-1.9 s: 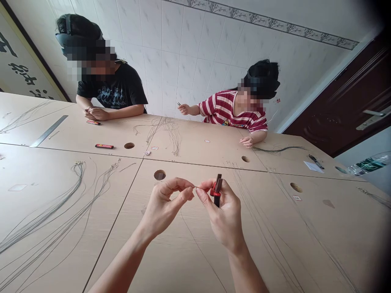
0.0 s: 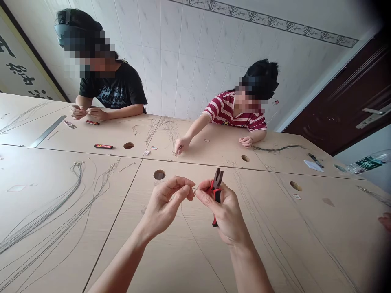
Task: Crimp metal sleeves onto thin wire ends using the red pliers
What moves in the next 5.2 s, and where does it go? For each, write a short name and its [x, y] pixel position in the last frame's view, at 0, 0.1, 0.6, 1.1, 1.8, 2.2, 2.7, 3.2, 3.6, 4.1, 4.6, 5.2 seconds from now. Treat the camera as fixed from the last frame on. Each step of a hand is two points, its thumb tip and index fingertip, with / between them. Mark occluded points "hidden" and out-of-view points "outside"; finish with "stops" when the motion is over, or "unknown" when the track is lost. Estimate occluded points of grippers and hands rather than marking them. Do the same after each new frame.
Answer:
red-handled pliers: [217, 192] [217, 192] [220, 189] [214, 186] [217, 194] [222, 194] [228, 184] [214, 186] [216, 195] [220, 190] stops
thin wire with metal sleeve: [194, 190] [194, 190] [194, 185] [184, 179] [183, 183] [191, 185] [201, 176] [186, 179] [185, 181] [196, 179] stops
left hand: [187, 185]/[194, 187] [188, 186]/[194, 189] [191, 187]/[197, 201] [133, 190]/[141, 244] [96, 151]/[117, 136] [170, 156]/[186, 159] [198, 206]/[208, 259] [116, 186]/[182, 224] [146, 143]/[168, 138] [191, 171]/[197, 188] [193, 181]/[191, 192] [209, 225]/[207, 259]
right hand: [198, 189]/[199, 190] [198, 189]/[199, 190] [200, 185]/[203, 184] [198, 179]/[200, 178] [198, 189]/[201, 188] [202, 190]/[205, 189] [211, 178]/[215, 176] [200, 179]/[203, 179] [198, 189]/[200, 189] [202, 183]/[204, 184] stops

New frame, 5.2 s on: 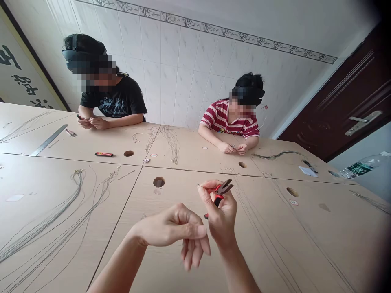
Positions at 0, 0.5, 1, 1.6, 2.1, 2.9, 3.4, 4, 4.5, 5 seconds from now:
red-handled pliers: [219, 195] [217, 199] [213, 200] [209, 201] [208, 201] [208, 200] [206, 195] [207, 195] [206, 196] [204, 198]
thin wire with metal sleeve: [197, 185] [192, 187] [191, 189] [188, 192] [187, 194] [187, 194] [188, 189] stops
left hand: [209, 227]/[208, 261] [164, 168]/[187, 167] [187, 184]/[192, 195] [183, 190]/[182, 198] [182, 191]/[181, 198] [184, 192]/[181, 198] [182, 186]/[180, 194] [185, 185]/[185, 190] [186, 189]/[184, 191] [183, 191]/[183, 199]
right hand: [202, 188]/[203, 190] [200, 191]/[201, 194] [197, 192]/[197, 196] [194, 194]/[195, 196] [192, 194]/[193, 197] [191, 194]/[193, 197] [194, 191]/[193, 190] [194, 190]/[193, 197] stops

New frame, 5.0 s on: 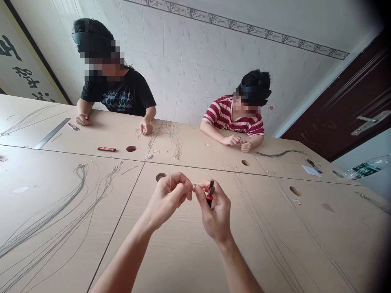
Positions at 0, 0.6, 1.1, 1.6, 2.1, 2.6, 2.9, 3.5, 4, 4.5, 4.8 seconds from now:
red-handled pliers: [210, 195] [208, 195] [208, 196] [208, 197] [208, 193] [208, 194] [200, 193] [196, 191] [196, 191] [200, 191] [201, 191]
thin wire with metal sleeve: [193, 186] [192, 187] [192, 188] [193, 188] [191, 187] [185, 179] [186, 180] [188, 180] [187, 180] [193, 187] [194, 188]
left hand: [189, 187]/[189, 196] [188, 185]/[186, 191] [188, 184]/[187, 190] [189, 186]/[187, 194] [187, 184]/[184, 192] [182, 181]/[180, 188] [182, 181]/[182, 188] [184, 182]/[183, 189] [184, 183]/[183, 190] [189, 184]/[192, 190] [192, 184]/[182, 196]
right hand: [198, 187]/[196, 193] [197, 189]/[196, 194] [197, 189]/[196, 193] [198, 189]/[197, 196] [197, 189]/[195, 191] [198, 202]/[196, 182] [198, 205]/[192, 189] [197, 199]/[192, 189] [197, 197]/[193, 197] stops

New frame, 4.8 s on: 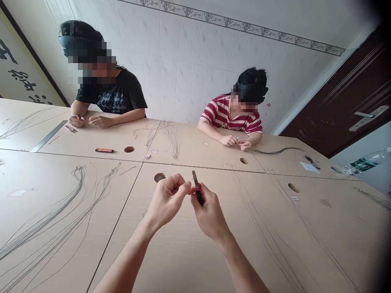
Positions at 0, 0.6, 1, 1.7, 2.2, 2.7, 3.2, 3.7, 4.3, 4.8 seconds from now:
thin wire with metal sleeve: [191, 187] [192, 190] [189, 193] [186, 189] [185, 192] [181, 196] [183, 181] [187, 181] [185, 182] [184, 183]
left hand: [188, 183]/[178, 195] [192, 185]/[177, 203] [188, 188]/[171, 206] [185, 186]/[169, 202] [164, 166]/[175, 173] [151, 162]/[147, 187] [177, 166]/[183, 184] [188, 174]/[181, 196] [184, 175]/[174, 198] [184, 176]/[180, 197]
right hand: [192, 194]/[188, 195] [193, 196]/[193, 199] [193, 199]/[191, 199] [191, 197]/[191, 197] [191, 196]/[190, 198] [186, 203]/[186, 203] [190, 197]/[189, 198] [192, 197]/[193, 199] stops

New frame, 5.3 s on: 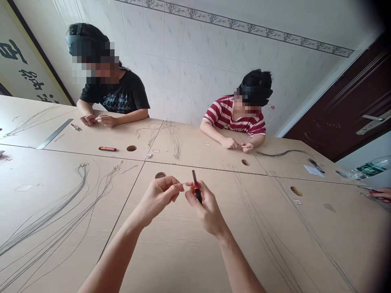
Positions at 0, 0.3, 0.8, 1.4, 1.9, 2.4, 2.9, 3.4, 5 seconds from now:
thin wire with metal sleeve: [185, 186] [187, 188] [188, 192] [188, 191] [188, 194] [188, 192] [189, 193] [190, 191] hidden
left hand: [183, 184]/[179, 195] [183, 188]/[182, 198] [186, 190]/[184, 200] [185, 194]/[186, 197] [185, 195]/[186, 200] [184, 193]/[187, 195] [186, 194]/[186, 199] [185, 188]/[187, 182] unknown
right hand: [187, 192]/[186, 188] [192, 186]/[192, 194] [192, 190]/[194, 199] stops

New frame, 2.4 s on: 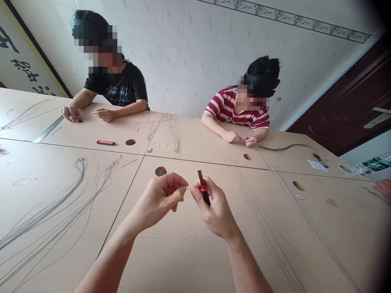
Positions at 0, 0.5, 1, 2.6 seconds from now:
left hand: [184, 189]/[187, 190] [186, 190]/[186, 195] [185, 184]/[187, 178] unknown

